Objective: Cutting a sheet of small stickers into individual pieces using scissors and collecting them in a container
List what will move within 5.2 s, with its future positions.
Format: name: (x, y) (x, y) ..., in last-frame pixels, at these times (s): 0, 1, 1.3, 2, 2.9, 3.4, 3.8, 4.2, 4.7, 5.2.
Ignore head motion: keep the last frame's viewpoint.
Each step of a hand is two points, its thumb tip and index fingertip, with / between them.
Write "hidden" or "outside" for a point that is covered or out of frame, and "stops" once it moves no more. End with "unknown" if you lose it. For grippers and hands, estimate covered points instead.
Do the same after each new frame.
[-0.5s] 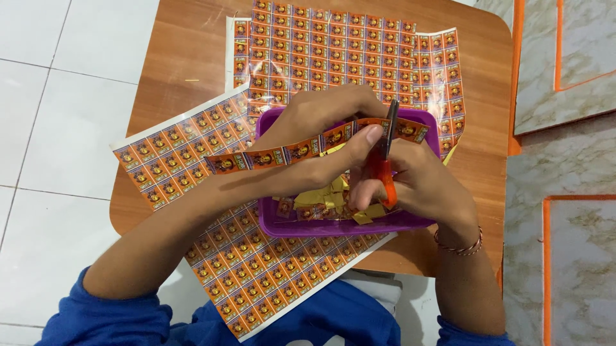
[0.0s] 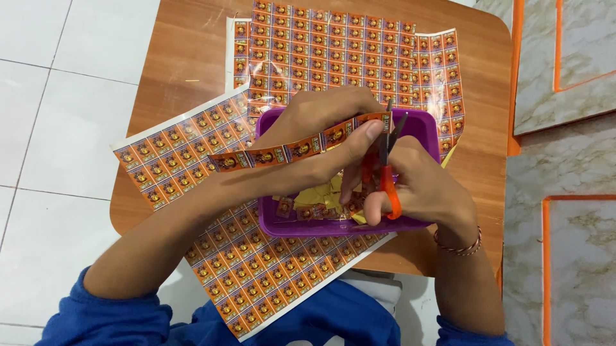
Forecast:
orange-handled scissors: (384, 163) (382, 160) (382, 160) (381, 157) (385, 161) (450, 132) (472, 130) (469, 130) (401, 152) (390, 156)
strip of orange stickers: (304, 148) (301, 148) (300, 147) (298, 146) (299, 141) (305, 140) (325, 124) (321, 115) (323, 106) (326, 130)
left hand: (379, 125)/(381, 130) (377, 122)/(381, 131) (377, 121)/(379, 129) (377, 121)/(376, 133) (382, 120)/(365, 115) (387, 134)/(371, 132) (372, 111)/(358, 131) (370, 106)/(354, 139) (370, 106)/(361, 118) (373, 114)/(378, 144)
right hand: (363, 208)/(352, 195) (345, 202)/(358, 199) (345, 198)/(360, 201) (346, 195)/(357, 198) (351, 212)/(358, 188) (387, 138)/(393, 134) (411, 119)/(416, 126) (408, 123)/(413, 129) (392, 210)/(347, 153) (369, 205)/(353, 163)

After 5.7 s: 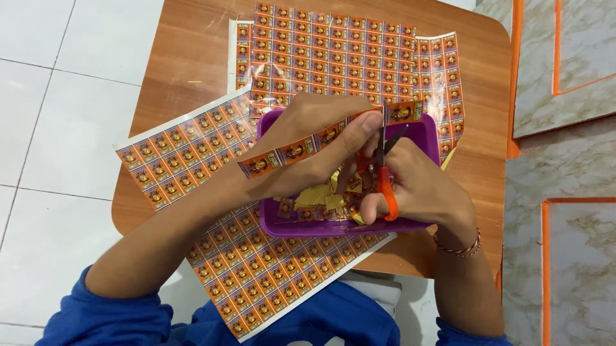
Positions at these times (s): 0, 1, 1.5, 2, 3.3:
left hand: (379, 117)/(362, 153) (381, 129)/(369, 143) (382, 131)/(367, 145) (382, 129)/(367, 142) (379, 124)/(365, 146)
right hand: (364, 215)/(351, 185) (362, 216)/(363, 183) (354, 213)/(359, 187) (359, 206)/(359, 189) (346, 197)/(360, 200)

